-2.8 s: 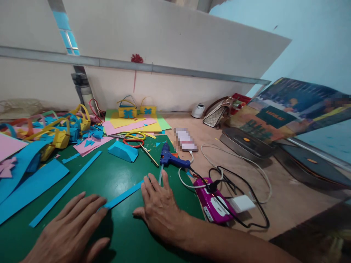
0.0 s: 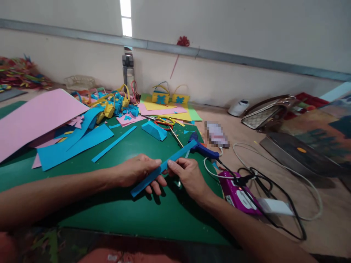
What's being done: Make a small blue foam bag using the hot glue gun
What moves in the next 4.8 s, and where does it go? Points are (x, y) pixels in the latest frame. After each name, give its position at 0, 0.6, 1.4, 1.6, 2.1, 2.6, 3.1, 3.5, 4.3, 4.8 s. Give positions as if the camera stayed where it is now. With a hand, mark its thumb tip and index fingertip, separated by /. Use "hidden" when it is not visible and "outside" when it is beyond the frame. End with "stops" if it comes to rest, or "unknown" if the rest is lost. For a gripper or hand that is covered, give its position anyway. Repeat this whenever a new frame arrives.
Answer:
blue foam handle strip: (165, 167) (164, 174) (197, 151) (199, 144) (178, 155) (179, 156) (139, 176) stops
folded blue foam bag body: (155, 130) (155, 130) (155, 130) (155, 130) (155, 130) (158, 128) (166, 154) (162, 167) (172, 160) (172, 159)
left hand: (166, 164)/(165, 178) (164, 181)/(160, 189) (159, 170)/(154, 180) (153, 165)/(151, 173) (147, 133)/(152, 130) (149, 129)/(149, 130) (151, 158)/(149, 160) (156, 155)/(149, 154) (167, 174)/(162, 148) (168, 167)/(172, 159)
right hand: (167, 160)/(169, 173) (198, 139)/(195, 148) (190, 147)/(188, 161) (192, 142)/(193, 155) (176, 150)/(176, 163) (176, 151)/(177, 164) (186, 150)/(179, 139) (179, 159)/(173, 152) (178, 176)/(170, 172) (171, 183)/(162, 176)

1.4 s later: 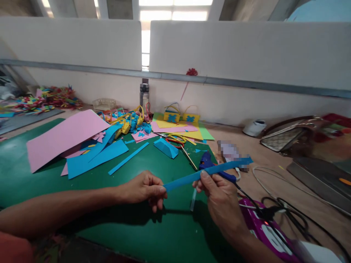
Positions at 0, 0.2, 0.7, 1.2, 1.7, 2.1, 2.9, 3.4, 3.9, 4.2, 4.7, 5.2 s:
blue foam handle strip: (207, 172) (209, 166) (188, 175) (189, 176) (150, 194) stops
folded blue foam bag body: (166, 148) (166, 148) (166, 148) (168, 146) (176, 173) (172, 187) (182, 180) (182, 179) (175, 182) (177, 183) (174, 181) (170, 183)
left hand: (169, 189)/(164, 200) (164, 184)/(161, 193) (157, 151)/(163, 148) (159, 147)/(160, 148) (162, 176)/(160, 178) (167, 174)/(160, 172) (178, 194)/(172, 167) (178, 187)/(182, 179) (168, 177)/(174, 179) (166, 175)/(172, 175) (165, 172)/(171, 167) (163, 173)/(173, 167)
right hand: (200, 168)/(199, 183) (202, 163)/(204, 177) (186, 170)/(186, 184) (186, 171)/(187, 185) (196, 171)/(189, 159) (189, 179)/(183, 171) (189, 197)/(180, 192) (182, 205)/(173, 196) (188, 189)/(181, 182) (194, 175)/(193, 164) (187, 185)/(187, 180) (178, 191)/(178, 180)

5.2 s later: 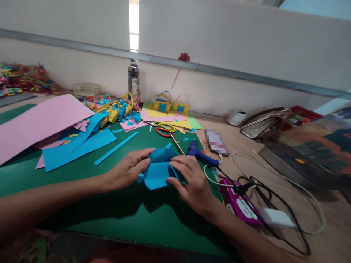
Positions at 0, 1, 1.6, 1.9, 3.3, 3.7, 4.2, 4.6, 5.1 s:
folded blue foam bag body: (160, 169) (170, 170) (172, 174) (173, 171) (167, 162) (159, 156) (159, 160) (167, 156) (157, 167)
left hand: (153, 159)/(163, 153) (163, 180)/(164, 151) (165, 193)/(169, 159) (162, 181)/(169, 162) (148, 149)/(164, 163) (143, 141)/(164, 152) (143, 143)/(165, 157) (145, 138)/(153, 151) (158, 178)/(166, 162)
right hand: (168, 175)/(168, 165) (168, 173)/(167, 178) (163, 182)/(154, 188) (162, 183)/(154, 188) (171, 177)/(167, 166) (179, 171)/(171, 164) (172, 175)/(169, 152) (179, 171)/(176, 151) (167, 175)/(156, 163)

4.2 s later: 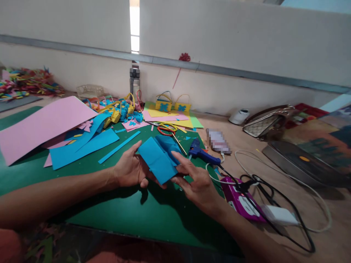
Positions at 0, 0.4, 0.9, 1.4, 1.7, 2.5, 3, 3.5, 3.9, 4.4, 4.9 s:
blue foam handle strip: (146, 179) (146, 179) (146, 179) (146, 179) (146, 179) (146, 179) (146, 179) (146, 179) (146, 179) (146, 179) (161, 163)
folded blue foam bag body: (161, 158) (168, 154) (159, 164) (155, 162) (152, 161) (150, 161) (150, 161) (148, 162) (149, 163) (139, 147) (132, 146)
left hand: (145, 142)/(167, 155) (148, 137)/(155, 150) (160, 175)/(168, 160) (156, 168)/(153, 173) (154, 169)/(151, 174) (154, 168)/(149, 175) (153, 171)/(155, 175) (150, 172)/(159, 174) (150, 172)/(157, 175) (143, 151)/(145, 148) (136, 150)/(138, 156)
right hand: (173, 172)/(170, 150) (180, 169)/(177, 148) (169, 172)/(158, 160) (175, 169)/(172, 169) (167, 173)/(166, 173) (181, 170)/(182, 182) (164, 178)/(159, 174) (164, 177)/(158, 176) (163, 178)/(158, 182) (168, 166)/(173, 175) (157, 171)/(154, 169)

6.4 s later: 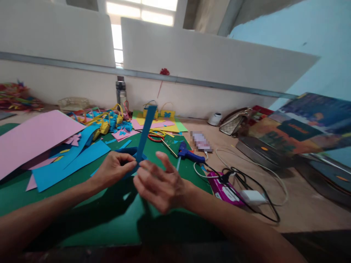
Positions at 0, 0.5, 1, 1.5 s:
blue foam handle strip: (144, 137) (144, 141) (133, 139) (131, 137)
folded blue foam bag body: (131, 161) (135, 173) (133, 171) (132, 169)
left hand: (137, 164)/(136, 170) (143, 170)/(139, 175) (136, 159)/(132, 159) (135, 157)/(132, 158)
right hand: (141, 183)/(135, 181) (146, 159)/(146, 158) (192, 157)/(188, 150) (193, 159)/(185, 148)

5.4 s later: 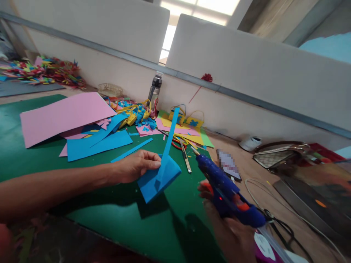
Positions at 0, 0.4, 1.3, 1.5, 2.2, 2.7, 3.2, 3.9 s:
blue foam handle strip: (168, 145) (170, 125) (174, 220) (178, 205) (160, 137) stops
folded blue foam bag body: (159, 179) (166, 176) (141, 145) (144, 140) (148, 170) stops
dark blue hot glue gun: (227, 193) (226, 178) (221, 173) (220, 172) (187, 198) (185, 195) stops
left hand: (163, 166)/(157, 166) (164, 172)/(159, 175) (140, 160)/(150, 163) (150, 153)/(151, 155) (156, 158)/(155, 161) stops
right hand: (209, 196)/(202, 187) (210, 185)/(204, 188) (207, 179)/(203, 189) (206, 181)/(201, 184) (183, 207)/(180, 182) stops

